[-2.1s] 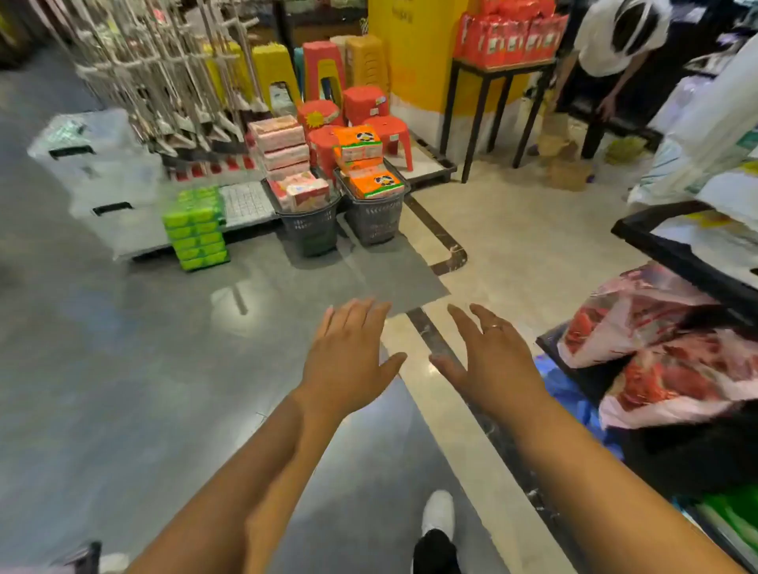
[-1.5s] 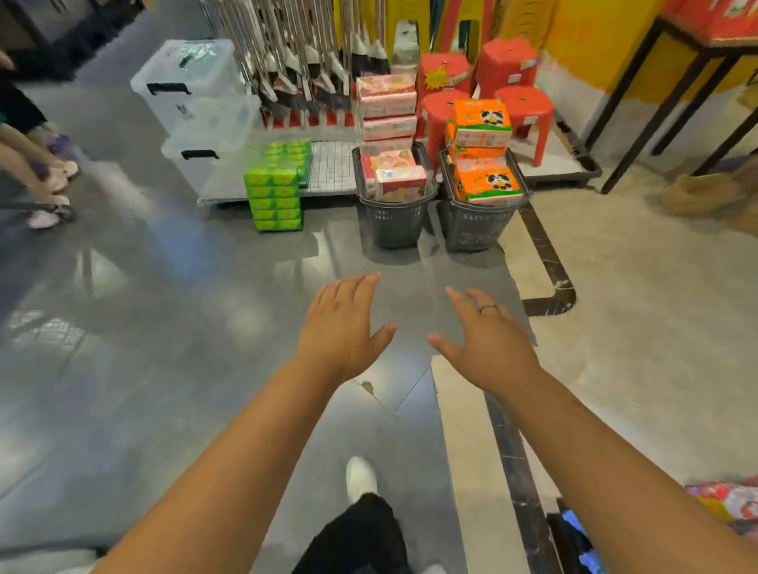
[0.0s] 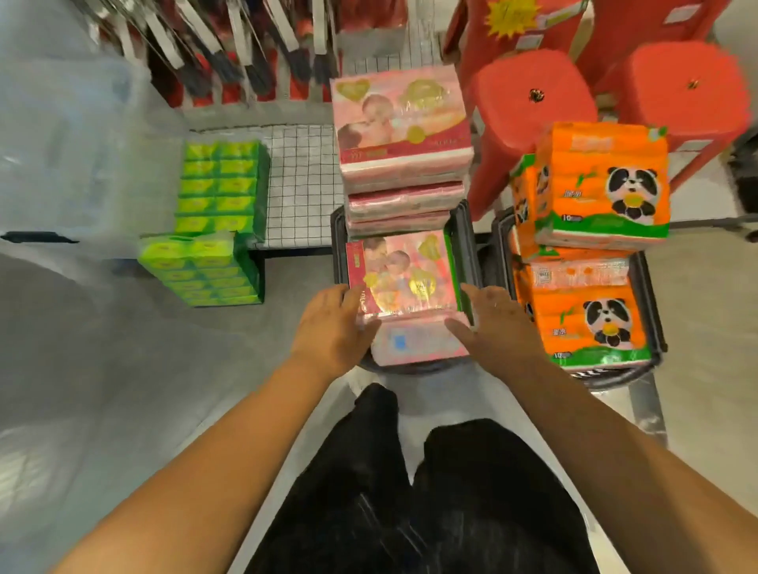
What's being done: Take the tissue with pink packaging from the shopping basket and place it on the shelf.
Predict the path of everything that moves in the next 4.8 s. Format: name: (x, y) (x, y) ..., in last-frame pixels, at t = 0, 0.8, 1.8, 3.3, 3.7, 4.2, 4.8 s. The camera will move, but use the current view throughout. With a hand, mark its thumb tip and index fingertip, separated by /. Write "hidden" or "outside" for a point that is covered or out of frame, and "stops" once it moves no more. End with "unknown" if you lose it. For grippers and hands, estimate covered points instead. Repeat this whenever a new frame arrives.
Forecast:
dark shopping basket of pink tissue packs: (405, 290) (405, 290) (400, 299) (392, 296) (400, 317) (435, 368) (425, 457)
left hand: (375, 314)/(359, 280) (368, 273)/(348, 252) (363, 269)/(342, 243) (356, 232)/(343, 212) (368, 261)/(352, 222) (418, 318)/(405, 259) (424, 428)/(440, 356)
right hand: (446, 310)/(464, 276) (435, 271)/(449, 242) (439, 273)/(460, 247) (444, 277)/(481, 251) (461, 305)/(508, 282) (525, 415)/(583, 393) outside

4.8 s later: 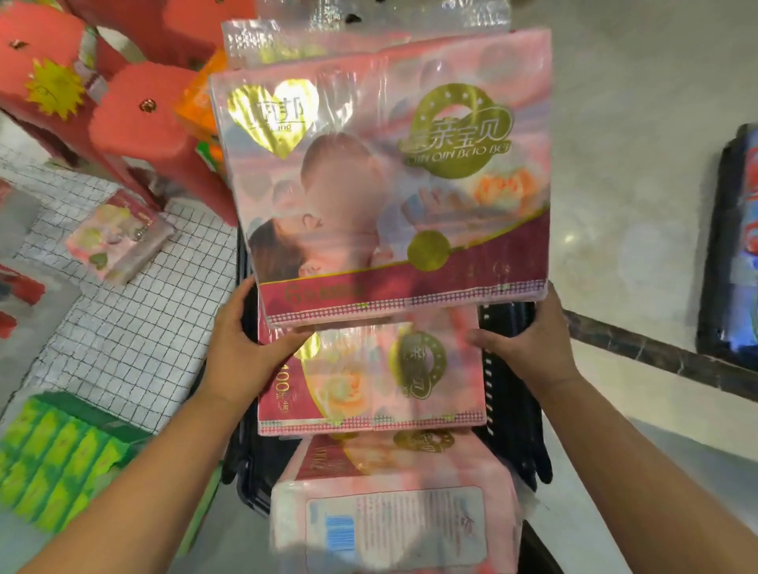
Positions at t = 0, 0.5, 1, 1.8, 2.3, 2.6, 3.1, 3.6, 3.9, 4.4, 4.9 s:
dark shopping basket of pink tissue packs: (388, 349) (614, 510) outside outside outside outside outside outside outside outside outside
left hand: (312, 330)/(273, 289) (562, 436)/(513, 320) outside outside outside outside outside outside outside outside outside
right hand: (462, 339)/(510, 274) (751, 572)/outside outside outside outside outside outside outside outside outside outside

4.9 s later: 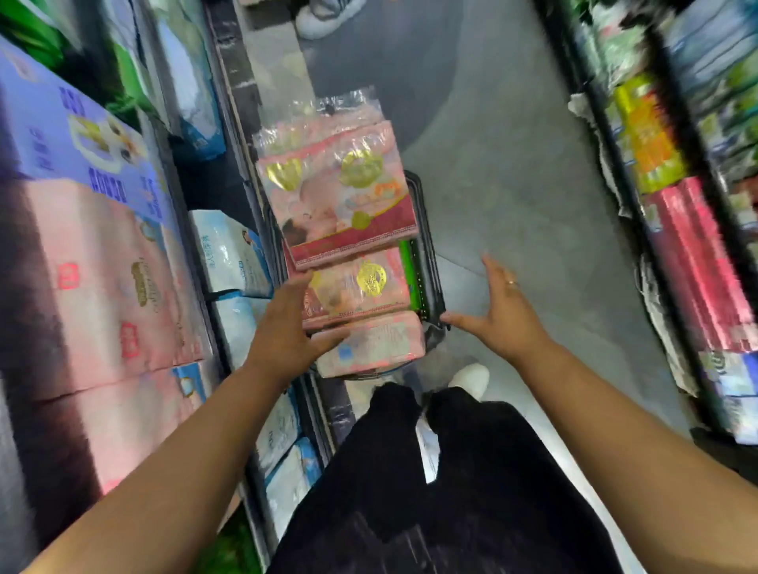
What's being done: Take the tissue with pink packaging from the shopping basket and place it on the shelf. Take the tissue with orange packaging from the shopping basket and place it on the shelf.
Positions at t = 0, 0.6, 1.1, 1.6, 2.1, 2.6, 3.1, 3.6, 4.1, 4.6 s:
left hand: (348, 332)/(315, 271) (700, 563)/(736, 443) outside outside outside outside outside outside outside outside
right hand: (441, 314)/(482, 252) outside outside outside outside outside outside outside outside outside

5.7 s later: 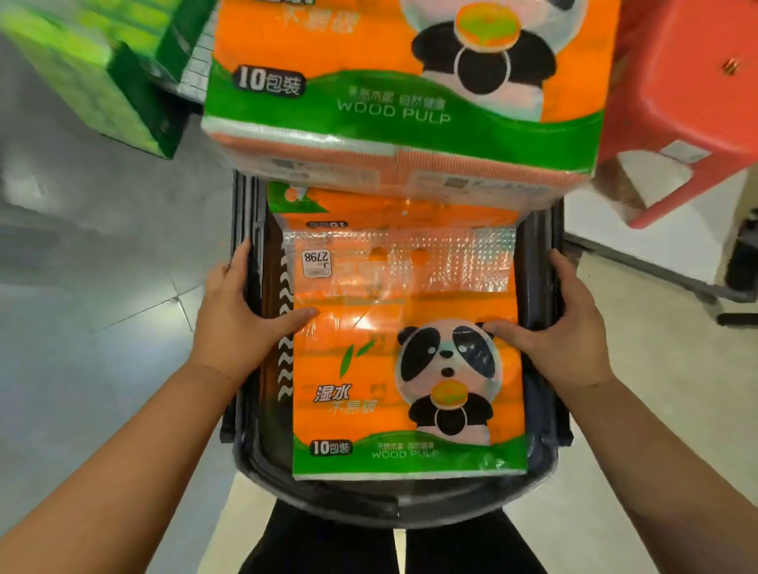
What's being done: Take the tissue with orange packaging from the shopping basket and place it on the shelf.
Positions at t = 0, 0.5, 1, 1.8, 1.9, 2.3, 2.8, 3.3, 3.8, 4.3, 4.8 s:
dark shopping basket of orange tissue packs: (397, 320) (184, 486) outside outside outside hidden hidden hidden outside outside outside
orange panda tissue pack: (409, 77) outside hidden hidden hidden hidden hidden hidden outside outside outside
left hand: (311, 310)/(239, 236) outside outside outside unknown
right hand: (485, 320)/(550, 244) (212, 490)/(267, 257) outside unknown

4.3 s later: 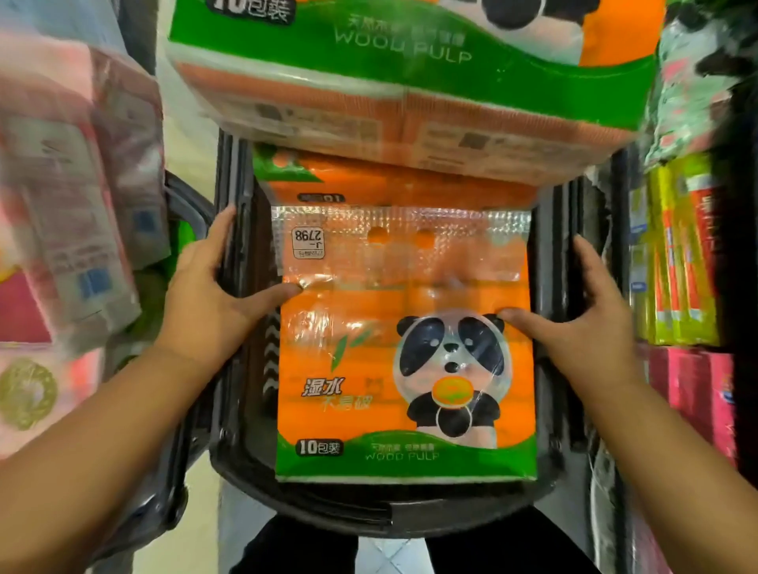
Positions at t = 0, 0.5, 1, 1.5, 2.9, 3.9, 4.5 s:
dark shopping basket of orange tissue packs: (400, 308) (357, 301) (367, 291) (362, 311) stops
orange panda tissue pack: (415, 59) (423, 104) (410, 95) (412, 76) (389, 57) hidden hidden
left hand: (291, 283)/(224, 198) (293, 290)/(248, 218) (297, 298)/(253, 233) (292, 325)/(252, 244) (269, 140)/(208, 48) unknown
right hand: (504, 310)/(574, 230) (468, 322)/(520, 268) (466, 319)/(518, 273) (471, 333)/(515, 283) (434, 132)/(564, 16) unknown

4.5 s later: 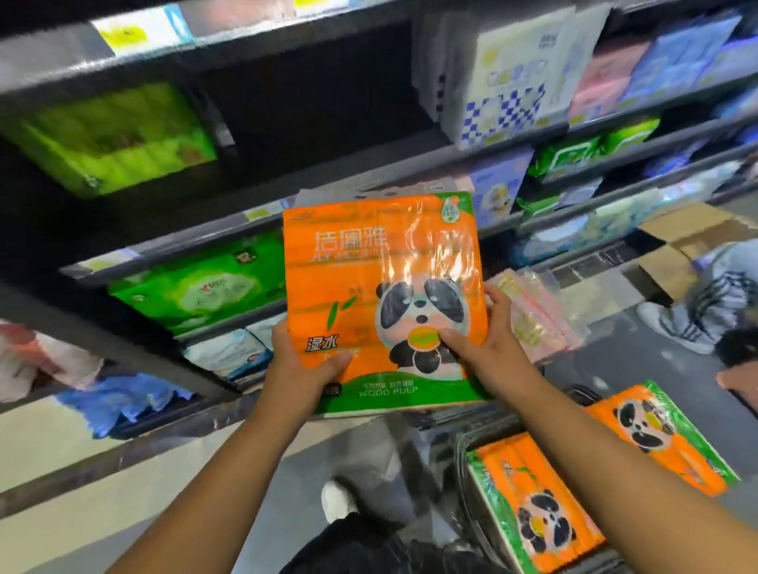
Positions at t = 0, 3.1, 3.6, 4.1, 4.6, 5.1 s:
orange panda tissue pack: (386, 302) (322, 66) (328, 63) (329, 58) (342, 47) (353, 47)
left hand: (343, 346)/(301, 311) (316, 127)/(298, 126) (322, 116)/(294, 99) (314, 115)/(293, 88) (326, 116)/(303, 73) (336, 111)/(314, 72)
right hand: (434, 328)/(468, 281) (358, 112)/(380, 66) (343, 130)/(336, 90) (342, 134)/(338, 93) (360, 123)/(348, 89) (363, 118)/(360, 84)

